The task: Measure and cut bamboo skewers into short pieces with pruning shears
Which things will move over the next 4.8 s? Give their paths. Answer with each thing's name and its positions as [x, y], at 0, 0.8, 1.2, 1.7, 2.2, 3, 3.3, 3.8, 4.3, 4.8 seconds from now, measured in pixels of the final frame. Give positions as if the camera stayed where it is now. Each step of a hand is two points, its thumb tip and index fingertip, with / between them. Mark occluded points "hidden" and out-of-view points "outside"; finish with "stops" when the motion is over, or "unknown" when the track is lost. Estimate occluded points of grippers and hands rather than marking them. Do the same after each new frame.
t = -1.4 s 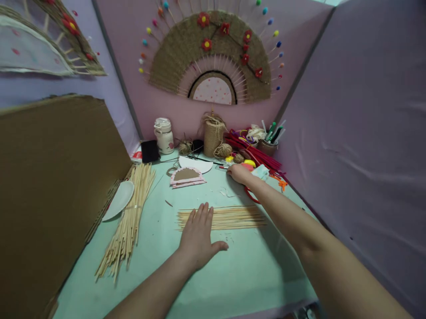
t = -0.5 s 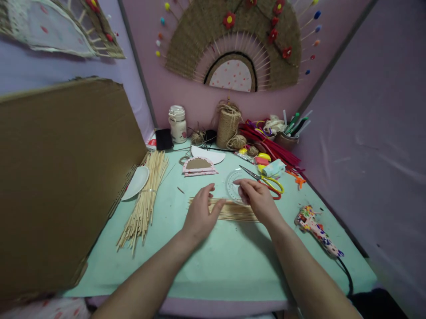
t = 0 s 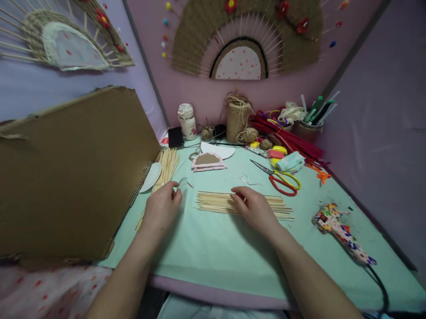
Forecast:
clear plastic protractor: [182, 188] [192, 190] [197, 192] [199, 193] [198, 193] [200, 194] [200, 193] [189, 193] [194, 197] [188, 198]
flat row of bamboo skewers: [242, 205] [242, 204] [243, 204] [243, 206] [247, 206] [248, 205] [248, 205] [250, 206] stops
left hand: [178, 190]/[179, 187] [191, 190]/[190, 188] [196, 191]/[196, 189] [196, 193]/[197, 190] [195, 194]/[195, 190] [201, 193]/[200, 191] [201, 192]/[201, 192] [185, 188]/[184, 184] [204, 199]/[198, 187] [244, 242]/[228, 199]
right hand: [234, 194]/[231, 193] [279, 197]/[284, 188] [271, 200]/[277, 189] [267, 202]/[279, 188] [229, 220]/[234, 191] [226, 225]/[234, 194] [224, 225]/[233, 194] unknown

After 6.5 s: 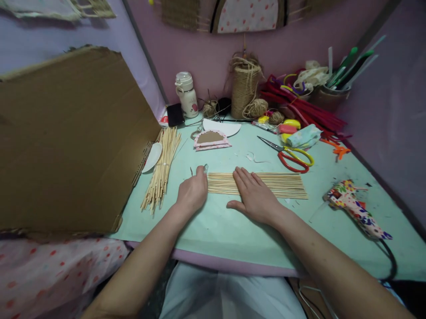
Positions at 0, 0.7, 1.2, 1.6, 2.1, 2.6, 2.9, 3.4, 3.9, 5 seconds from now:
clear plastic protractor: [205, 172] [205, 172] [206, 172] [189, 173] [191, 175] [192, 177] [191, 179] [191, 179] [191, 179] [203, 173]
left hand: [204, 175]/[202, 173] [204, 176]/[202, 173] [206, 175]/[203, 173] [187, 167]/[188, 164] [189, 173]/[186, 169] [190, 176]/[180, 170] [217, 204]/[218, 192] [235, 228]/[226, 196] [234, 227]/[225, 195] [202, 176]/[199, 176]

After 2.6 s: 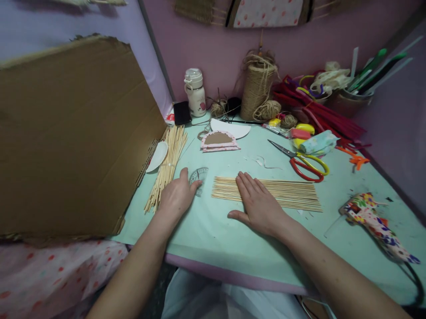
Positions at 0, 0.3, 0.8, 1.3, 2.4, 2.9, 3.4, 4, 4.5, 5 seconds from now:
clear plastic protractor: [198, 180] [198, 181] [198, 181] [198, 181] [210, 176] [211, 175] [197, 175] [249, 155] [244, 156] [244, 156]
left hand: [197, 179]/[186, 171] [225, 211]/[227, 198] [244, 237]/[234, 202] [243, 237]/[234, 201] [210, 180]/[206, 178] [212, 179]/[209, 177] [198, 170]/[195, 167] [246, 149]/[241, 132] [247, 198]/[236, 172] [247, 197]/[237, 172]

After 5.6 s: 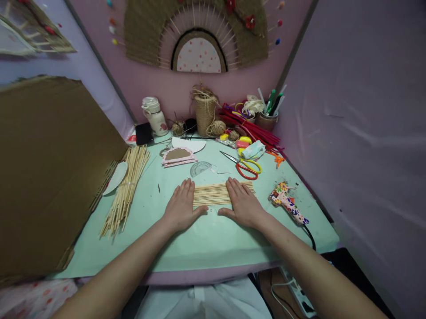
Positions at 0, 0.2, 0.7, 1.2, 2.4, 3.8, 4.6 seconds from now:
clear plastic protractor: [201, 168] [201, 168] [201, 168] [201, 168] [201, 168] [194, 163] [170, 189]
left hand: [205, 204]/[193, 182] [205, 205]/[192, 182] [228, 198]/[219, 181] [228, 199]/[217, 182] [228, 197]/[217, 182] [193, 162]/[191, 159] [170, 195]/[171, 199]
right hand: [217, 209]/[227, 181] [218, 209]/[227, 182] [226, 206]/[227, 184] stops

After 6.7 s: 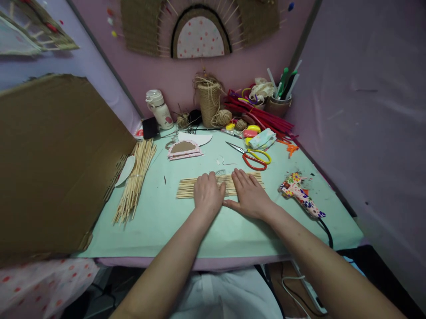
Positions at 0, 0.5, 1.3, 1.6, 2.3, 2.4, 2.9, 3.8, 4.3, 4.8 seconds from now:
left hand: [223, 181]/[215, 178] [225, 188]/[229, 177] [224, 194]/[226, 183] stops

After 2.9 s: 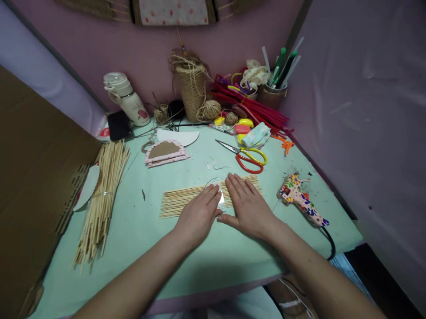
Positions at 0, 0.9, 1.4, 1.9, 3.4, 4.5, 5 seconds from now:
right hand: [218, 213]/[225, 181] [234, 207]/[218, 176] [234, 203]/[218, 174] [234, 203]/[217, 176] stops

